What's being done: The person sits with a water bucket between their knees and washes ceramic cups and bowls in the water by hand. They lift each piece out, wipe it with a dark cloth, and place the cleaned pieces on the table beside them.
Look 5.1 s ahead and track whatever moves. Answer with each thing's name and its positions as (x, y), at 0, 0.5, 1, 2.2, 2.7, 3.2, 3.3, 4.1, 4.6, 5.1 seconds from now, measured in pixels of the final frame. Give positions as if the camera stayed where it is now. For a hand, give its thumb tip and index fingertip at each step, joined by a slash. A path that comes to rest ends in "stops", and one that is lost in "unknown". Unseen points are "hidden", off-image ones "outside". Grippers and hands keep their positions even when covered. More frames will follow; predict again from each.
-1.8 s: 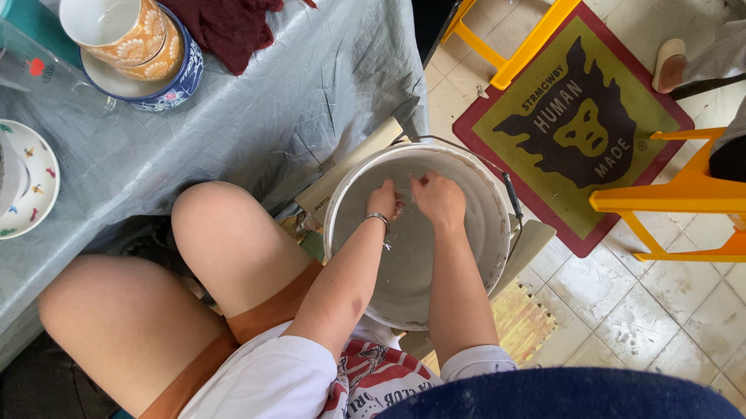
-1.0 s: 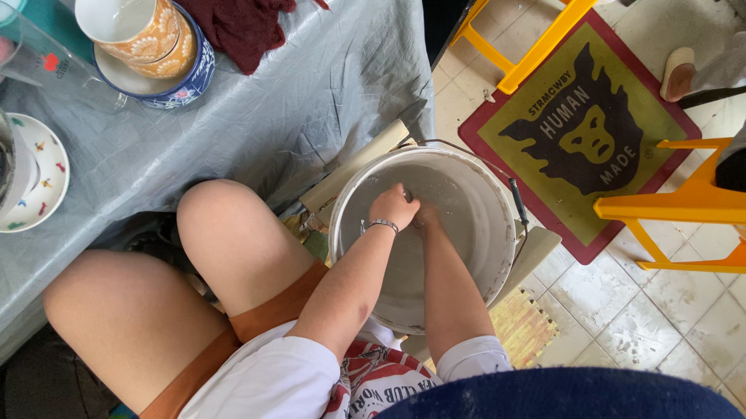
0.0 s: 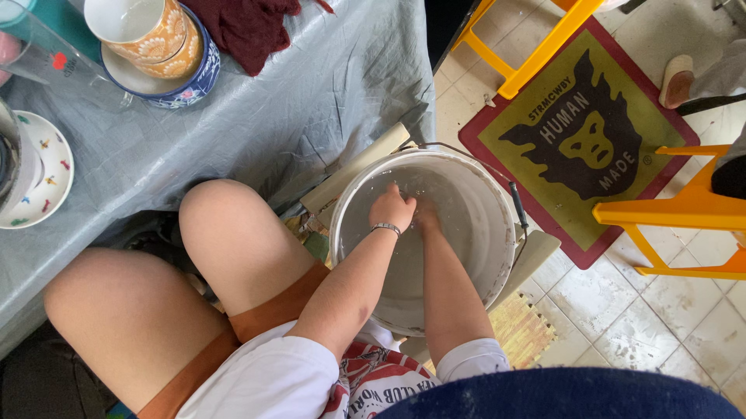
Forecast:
small clear stemmed glass: (415, 207) (423, 210) (399, 214) hidden (405, 173) (422, 167) (432, 181) (452, 231) (446, 242) (445, 222)
left hand: (410, 196)/(393, 191) (420, 200)/(422, 193) (391, 212)/(382, 208) (404, 256)/(401, 241) (390, 239)/(389, 240) (387, 233)/(386, 234) (389, 233)/(387, 233) (398, 237)/(393, 237) stops
right hand: (397, 199)/(402, 205) (428, 189)/(414, 186) (384, 207)/(384, 212) (394, 206)/(394, 210) (398, 169)/(397, 164) (406, 181)/(413, 161) (412, 195)/(423, 174) (440, 230)/(450, 226) (436, 239)/(446, 236) (434, 232)/(443, 221)

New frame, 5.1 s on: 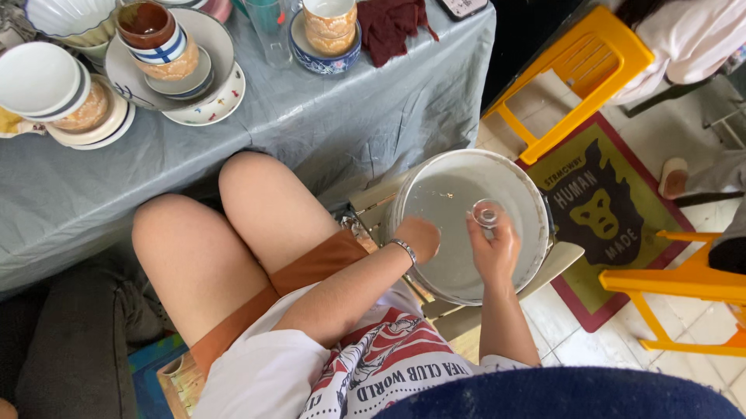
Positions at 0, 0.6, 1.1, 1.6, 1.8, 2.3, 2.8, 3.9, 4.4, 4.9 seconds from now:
small clear stemmed glass: (486, 218) (465, 238) (465, 223) (454, 246) (466, 208) (464, 228) (380, 164) (380, 165) hidden hidden
dark maroon cloth: (392, 26) (392, 26) (392, 26) (392, 26) (392, 26) (392, 26) (392, 26) (530, 149) (400, 196) (428, 194)
left hand: (431, 246)/(426, 245) (452, 248)/(465, 211) (449, 213)/(447, 206) (450, 229)/(447, 222) (449, 200)/(444, 198) (462, 220)/(458, 216) (389, 175)/(393, 174) (364, 167)/(368, 168) (429, 199)/(442, 186) (416, 197)/(422, 185)
right hand: (475, 225)/(484, 217) (460, 247)/(461, 234) (477, 238)/(486, 200) (498, 233)/(508, 198) (531, 240)/(552, 206) (514, 245)/(521, 209) (438, 71)/(437, 58) (578, 150)/(567, 120) (418, 206)/(424, 164) (471, 179)/(471, 186)

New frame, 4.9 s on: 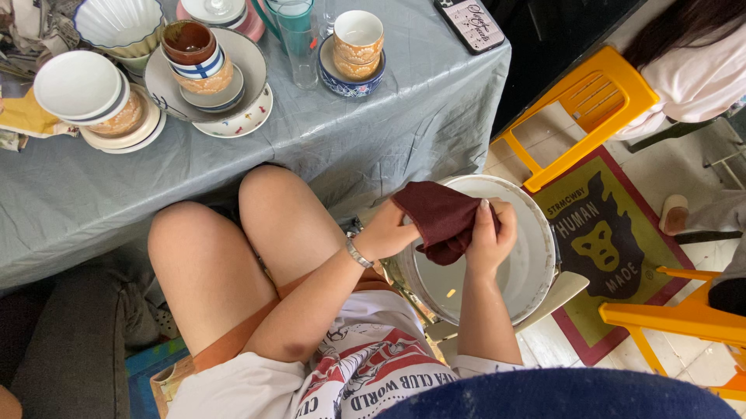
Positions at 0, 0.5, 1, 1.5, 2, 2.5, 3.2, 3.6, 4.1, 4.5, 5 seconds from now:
small clear stemmed glass: hidden hidden hidden hidden hidden (415, 246) (410, 226) (407, 215) (382, 189) (384, 188) (438, 106)
dark maroon cloth: (441, 218) (449, 247) (432, 232) (410, 221) (438, 235) (428, 236) (456, 226) (487, 220) (419, 213) (405, 212) (383, 192)
left hand: (426, 219)/(432, 208) (450, 247)/(465, 229) (415, 206)/(427, 206) (388, 188)/(402, 183) (447, 244)/(452, 212) (423, 220)/(430, 225) (433, 260)/(431, 224) (415, 238)/(418, 218) (396, 200)/(393, 175) (394, 218)/(383, 159) (388, 200)/(388, 181)
right hand: (481, 205)/(481, 212) (458, 237)/(473, 227) (450, 229)/(469, 211) (421, 253)/(423, 228) (470, 217)/(455, 209) (433, 251)/(437, 236) (509, 191)/(503, 190) (571, 173)/(561, 149) (415, 182)/(415, 158) (428, 175)/(431, 170) (475, 105)/(481, 102)

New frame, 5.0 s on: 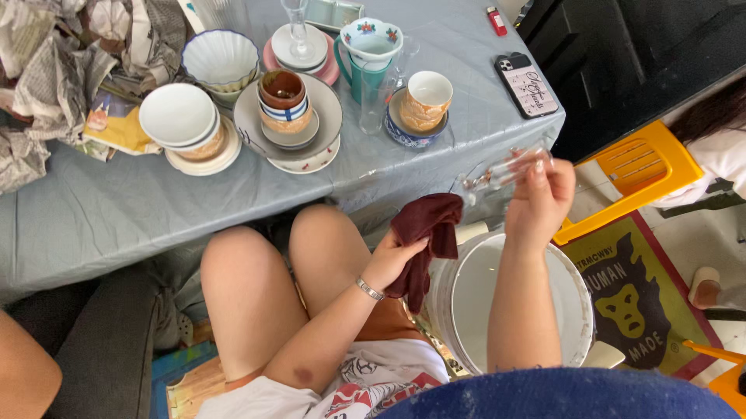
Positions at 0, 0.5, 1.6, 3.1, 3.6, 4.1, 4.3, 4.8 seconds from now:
small clear stemmed glass: (505, 173) (472, 107) (465, 104) stops
dark maroon cloth: (424, 236) (406, 231) (514, 298) (494, 393) (496, 330) (497, 289) (492, 280) (517, 302)
left hand: (426, 243)/(427, 224) (410, 251)/(401, 241) (483, 309)/(499, 262) (521, 392)/(545, 380) (495, 324)/(490, 318) (487, 277)/(487, 276) (480, 273)/(480, 274) (515, 278)/(515, 278)
right hand: (532, 170)/(537, 167) (466, 110)/(487, 98) (529, 315)/(539, 292) (491, 408)/(463, 372) (481, 343)/(482, 325) (483, 286)/(499, 276) (481, 281)/(499, 274) (523, 315)/(525, 281)

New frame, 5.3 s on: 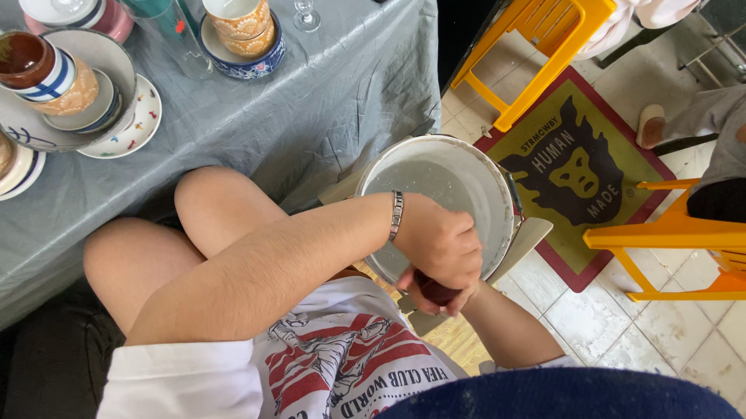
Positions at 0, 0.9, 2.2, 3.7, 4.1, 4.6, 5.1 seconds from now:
small clear stemmed glass: (304, 12) (304, 12) (304, 12) outside (105, 7) outside outside
dark maroon cloth: (436, 287) (431, 192) (403, 65) outside stops
left hand: (458, 271)/(457, 263) (424, 179)/(421, 175) (334, 175)/(336, 162) (338, 181)/(345, 176) (336, 177)/(342, 172) (345, 176)/(348, 171) (345, 175)/(351, 171)
right hand: (468, 293)/(420, 281) (413, 201)/(418, 194) (399, 97)/(423, 69) outside (112, 24)/outside outside outside

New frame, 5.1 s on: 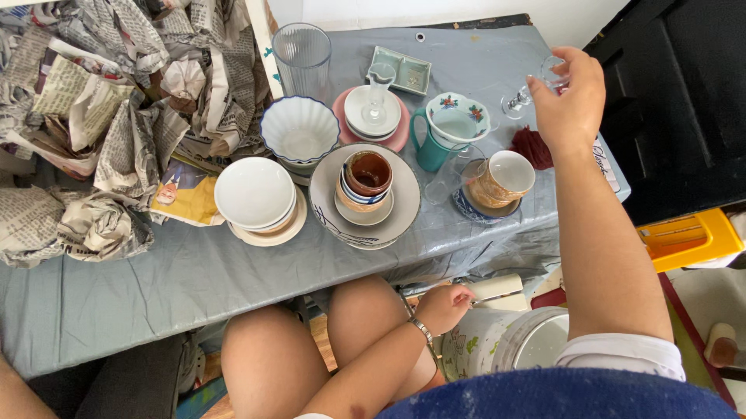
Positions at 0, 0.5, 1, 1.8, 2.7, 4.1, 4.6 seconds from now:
small clear stemmed glass: (535, 88) (502, 135) (494, 134) (494, 134) (494, 134) hidden hidden
small blue and white ceramic cup: hidden hidden hidden hidden outside hidden (496, 351)
left hand: (468, 300)/(472, 297) (473, 304)/(475, 299) (480, 317)/(476, 316) outside outside (542, 337)/(532, 335) (515, 333)/(490, 328)
right hand: (532, 85)/(556, 53) (496, 139)/(507, 112) (517, 127)/(518, 101) (411, 231)/(413, 225) (416, 232)/(416, 226) (490, 357)/(497, 362) (485, 340)/(477, 336)

